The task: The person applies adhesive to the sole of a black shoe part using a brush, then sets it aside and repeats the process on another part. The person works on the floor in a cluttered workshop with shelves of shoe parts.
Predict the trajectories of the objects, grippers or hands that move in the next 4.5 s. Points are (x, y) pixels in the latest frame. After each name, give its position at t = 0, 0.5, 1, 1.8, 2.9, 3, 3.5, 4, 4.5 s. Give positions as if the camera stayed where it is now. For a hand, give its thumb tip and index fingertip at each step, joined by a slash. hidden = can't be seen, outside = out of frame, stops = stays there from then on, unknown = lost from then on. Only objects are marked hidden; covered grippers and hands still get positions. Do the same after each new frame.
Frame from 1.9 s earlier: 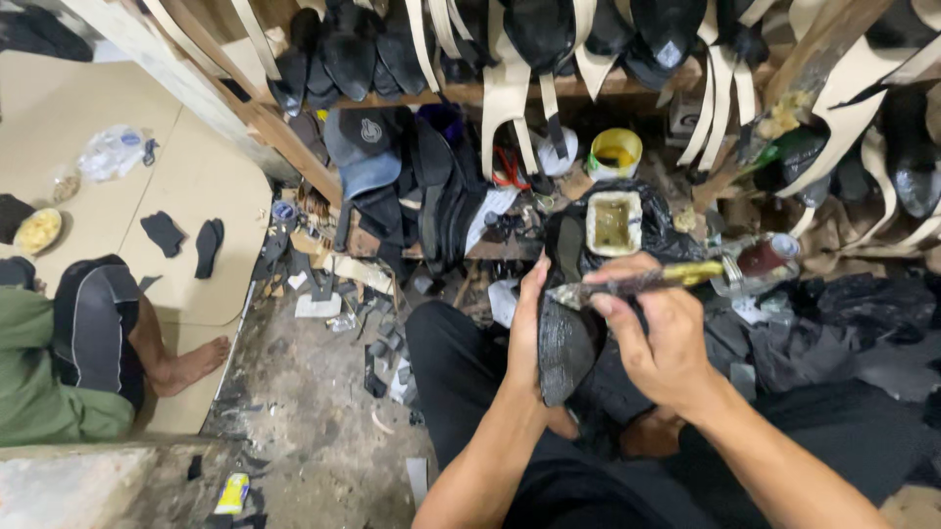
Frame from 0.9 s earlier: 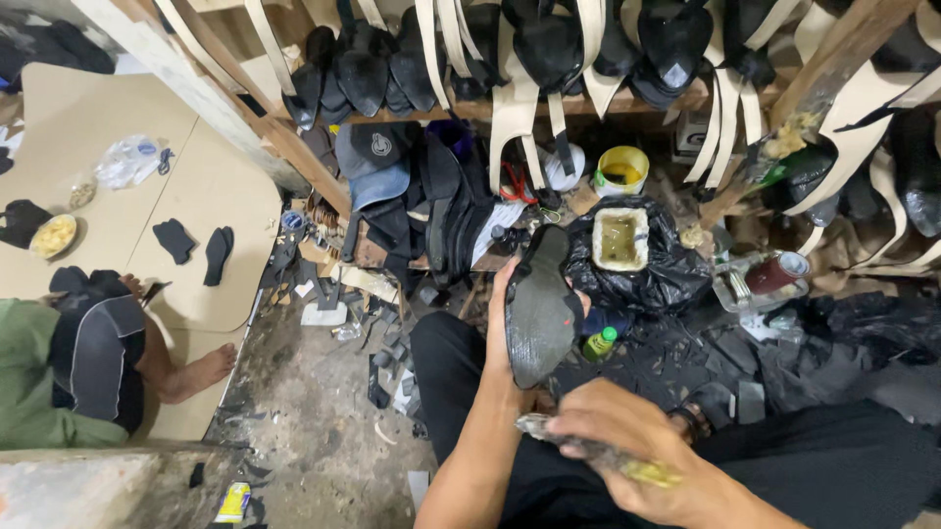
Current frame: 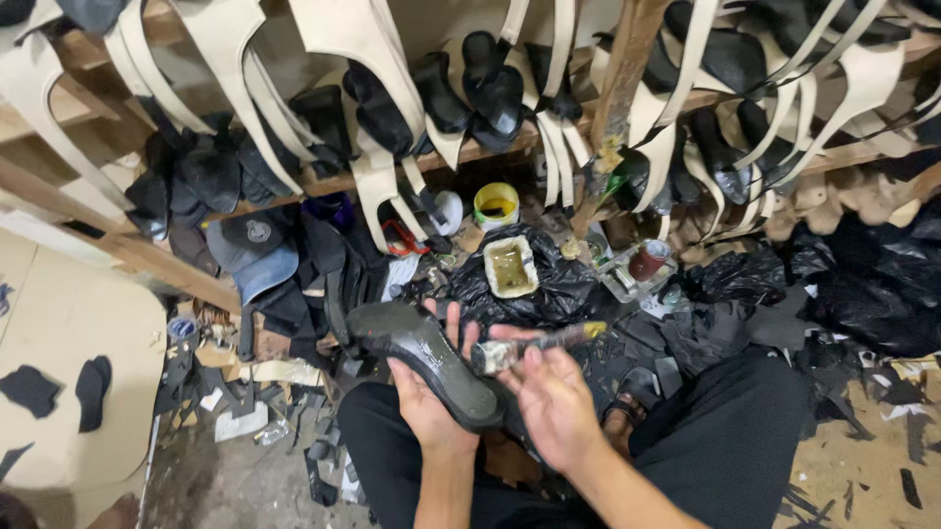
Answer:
glue brush with yellow-tipped handle: (541, 344) (519, 266) (515, 263) (556, 230) (522, 316) (521, 324) (525, 315) (522, 341) (512, 422)
black shoe sole: (426, 360) (426, 403) (459, 395) (488, 384) (478, 397) (478, 395) (480, 392) (479, 390) (466, 374)
left hand: (387, 357)/(410, 309) (387, 389)/(416, 369) (425, 376)/(454, 357) (461, 374)/(473, 332) (444, 370)/(466, 322) (442, 370)/(463, 322) (455, 370)/(460, 321) (454, 363)/(460, 310) (441, 352)/(441, 304)
right hand: (539, 348)/(520, 331) (506, 278)/(521, 276) (503, 281)/(506, 272) (531, 252)/(523, 242) (497, 336)/(488, 322) (495, 344)/(485, 326) (497, 331)/(487, 316) (502, 345)/(487, 330) (506, 432)/(476, 391)

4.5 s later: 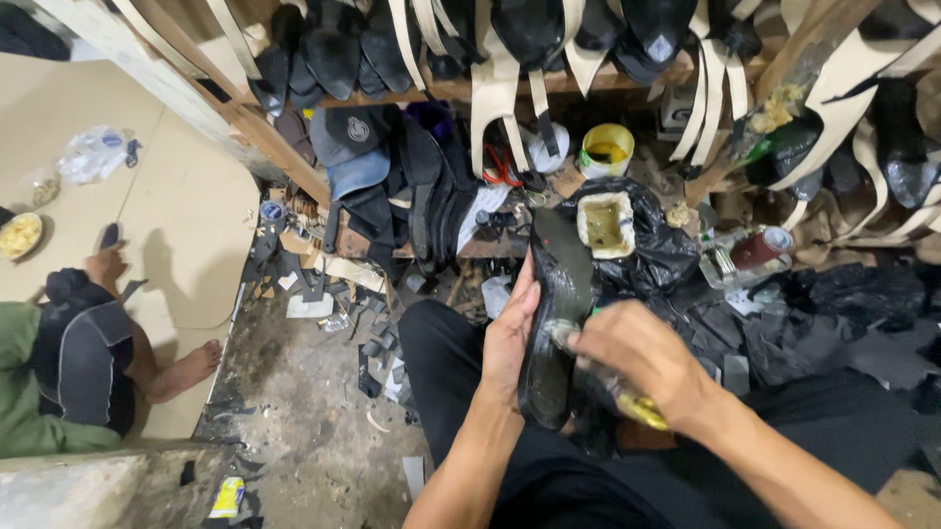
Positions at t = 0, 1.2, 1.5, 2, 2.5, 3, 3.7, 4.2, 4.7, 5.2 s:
glue brush with yellow-tipped handle: (606, 376) (660, 269) (670, 217) (708, 164) (631, 378) outside outside outside outside outside
black shoe sole: (557, 316) (574, 327) (581, 335) (587, 332) (584, 306) (669, 311) outside outside outside hidden
left hand: (537, 287)/(545, 239) (552, 310)/(567, 254) (561, 319)/(580, 263) (555, 338)/(581, 279) (562, 277)/(571, 225) (640, 281)/(689, 281) outside outside (911, 302)/(918, 303) (495, 269)/(495, 254)
right hand: (594, 383)/(576, 335) (616, 286)/(615, 267) (632, 243)/(627, 227) (668, 194)/(664, 178) (624, 374)/(614, 335) (878, 339)/(871, 325) outside outside outside (910, 273)/(906, 269)

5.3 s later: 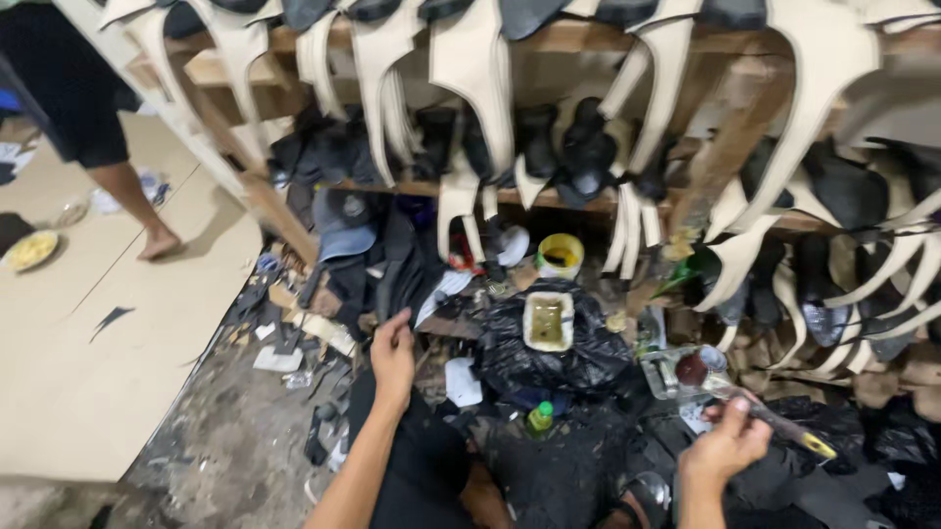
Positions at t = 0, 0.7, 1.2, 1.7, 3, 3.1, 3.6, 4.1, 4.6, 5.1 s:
glue brush with yellow-tipped handle: (767, 417) (645, 393) (609, 374) (502, 344) (385, 237) (367, 254) (556, 311) (547, 309) (574, 303) (615, 313)
black shoe sole: hidden (376, 253) (359, 250) (344, 244) (306, 344) (305, 341) (345, 367) (495, 401) (480, 418) (471, 368)
left hand: (405, 325)/(406, 309) (387, 288)/(359, 261) (379, 284)/(356, 265) (360, 266)/(349, 246) (308, 357)/(308, 335) (309, 353)/(313, 331) (325, 375)/(351, 359) (477, 389)/(501, 383) (457, 411)/(483, 412) (445, 359)/(472, 336)
right hand: (739, 399)/(737, 392) (618, 387)/(617, 379) (580, 368)/(582, 360) (477, 348)/(477, 336) (366, 260)/(398, 215) (351, 279)/(375, 236) (527, 309)/(531, 302) (535, 320)/(547, 313) (561, 324)/(568, 317) (559, 324)/(568, 308)

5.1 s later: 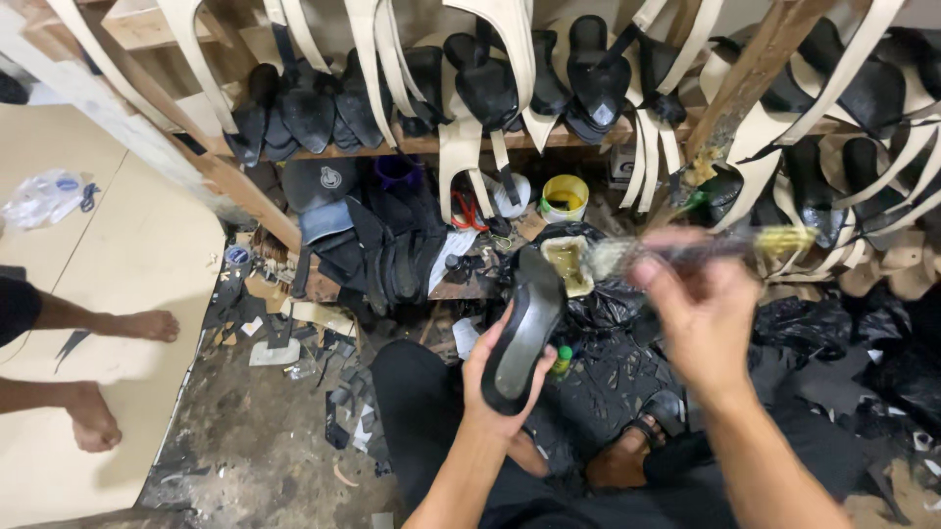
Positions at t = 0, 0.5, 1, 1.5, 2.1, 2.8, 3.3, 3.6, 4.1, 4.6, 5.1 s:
glue brush with yellow-tipped handle: (703, 248) (614, 343) (629, 305) (612, 334) (631, 328) (641, 308) (626, 351) (621, 367) (783, 232) (684, 302) (676, 328)
black shoe sole: (525, 331) (548, 300) (556, 297) (549, 287) (555, 280) (563, 281) (564, 281) (575, 291) (570, 318) (539, 306) (532, 359)
left hand: (496, 327)/(518, 297) (517, 299)/(539, 255) (526, 293)/(552, 250) (518, 290)/(545, 245) (523, 286)/(550, 239) (529, 288)/(556, 242) (526, 288)/(557, 243) (536, 291)/(576, 254) (518, 283)/(583, 275) (483, 275)/(514, 238) (489, 298)/(550, 286)
right hand: (639, 271)/(643, 251) (580, 338)/(586, 318) (592, 313)/(589, 294) (579, 351)/(570, 333) (586, 340)/(580, 320) (594, 322)/(589, 304) (578, 366)/(571, 345) (573, 381)/(564, 358) (719, 255)/(709, 237) (677, 312)/(655, 303) (659, 335)/(637, 315)

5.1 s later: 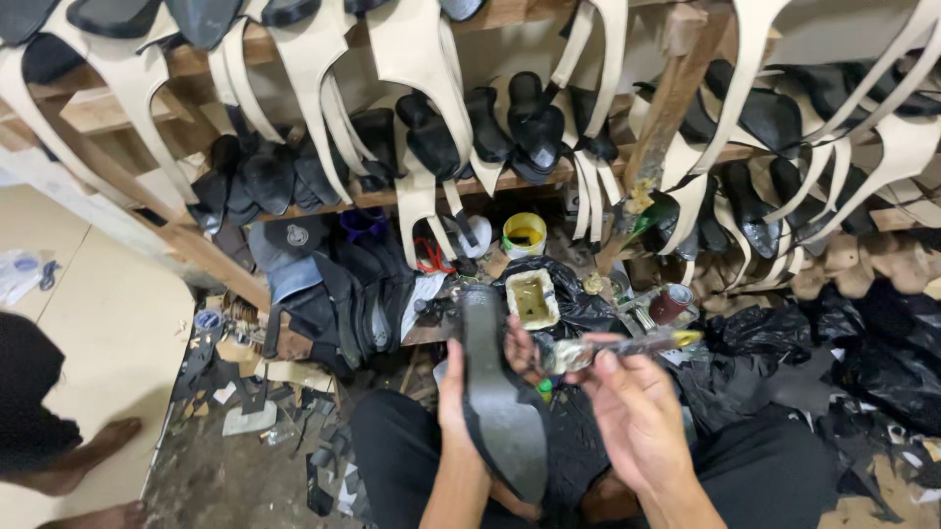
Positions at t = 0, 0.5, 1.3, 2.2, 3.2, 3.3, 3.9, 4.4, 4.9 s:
glue brush with yellow-tipped handle: (620, 348) (627, 346) (596, 363) (574, 393) (604, 320) (584, 343) (575, 361) (575, 267) (535, 273)
black shoe sole: (497, 394) (550, 410) (549, 407) (530, 394) (527, 401) (529, 400) (525, 402) (485, 423) (450, 442)
left hand: (451, 338)/(507, 320) (510, 365)/(559, 365) (512, 364)/(538, 333) (492, 346)/(541, 336) (490, 356)/(528, 345) (491, 355)/(523, 347) (489, 352)/(532, 349) (448, 361)/(496, 354) (422, 396)/(468, 390)
right hand: (606, 357)/(585, 340) (584, 338)/(590, 320) (560, 344)/(569, 325) (563, 383)/(549, 358) (565, 312)/(568, 298) (551, 328)/(554, 309) (551, 334)/(545, 318) (556, 281)/(559, 275) (525, 291)/(539, 293)

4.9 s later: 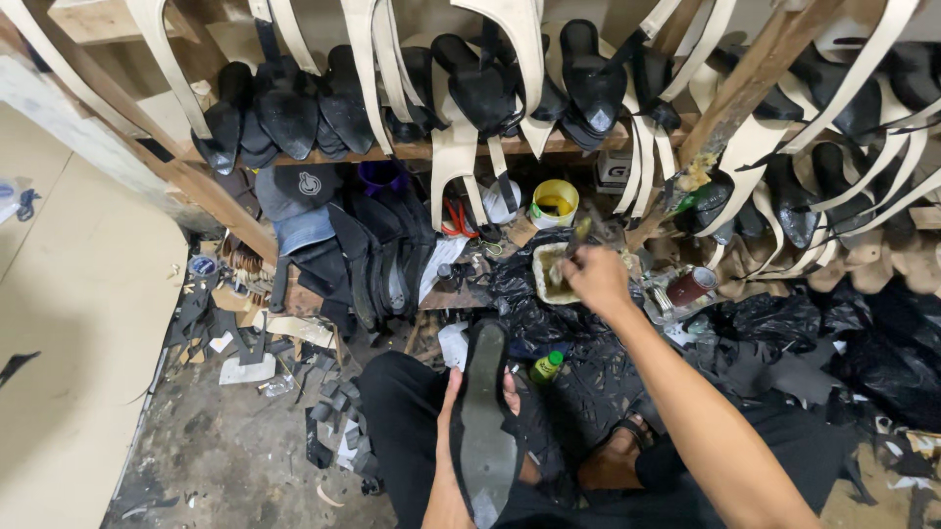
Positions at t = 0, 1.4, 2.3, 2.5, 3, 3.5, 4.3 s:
glue brush with yellow-tipped handle: (573, 247) (666, 331) (679, 319) (670, 354) (690, 310) (667, 361) (657, 414)
black shoe sole: (484, 419) (576, 359) (585, 359) (580, 355) (593, 355) (586, 351) (569, 338)
left hand: (454, 369)/(505, 367) (545, 345)/(568, 303) (554, 327)/(586, 300) (549, 326)/(578, 297) (560, 315)/(592, 287) (548, 311)/(586, 316) (534, 286)/(576, 309)
right hand: (561, 265)/(576, 268) (633, 345)/(620, 325) (639, 341)/(628, 330) (630, 370)/(621, 353) (646, 326)/(636, 312) (625, 374)/(619, 353) (614, 419)/(612, 402)

